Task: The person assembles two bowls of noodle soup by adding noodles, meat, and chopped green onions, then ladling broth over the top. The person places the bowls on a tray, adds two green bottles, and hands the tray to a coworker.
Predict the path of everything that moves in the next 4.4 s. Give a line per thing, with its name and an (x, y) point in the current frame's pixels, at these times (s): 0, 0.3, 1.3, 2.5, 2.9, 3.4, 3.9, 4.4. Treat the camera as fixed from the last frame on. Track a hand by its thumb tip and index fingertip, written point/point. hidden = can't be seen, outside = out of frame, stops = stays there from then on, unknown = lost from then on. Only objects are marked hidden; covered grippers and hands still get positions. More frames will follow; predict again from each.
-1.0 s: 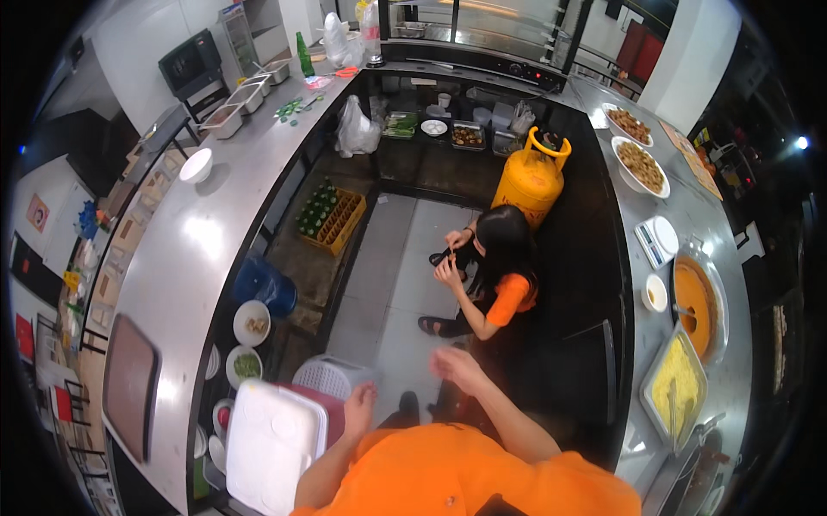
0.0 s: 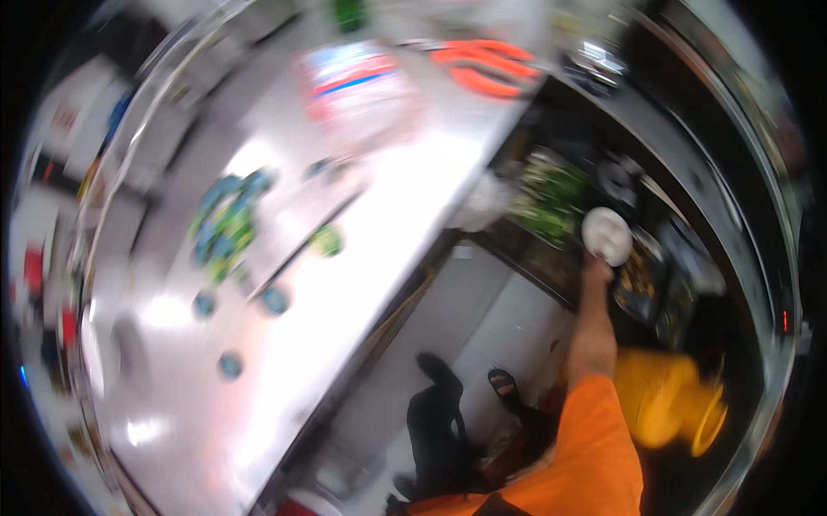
right hand: (590, 250)/(597, 248) (598, 261)/(590, 253) outside unknown

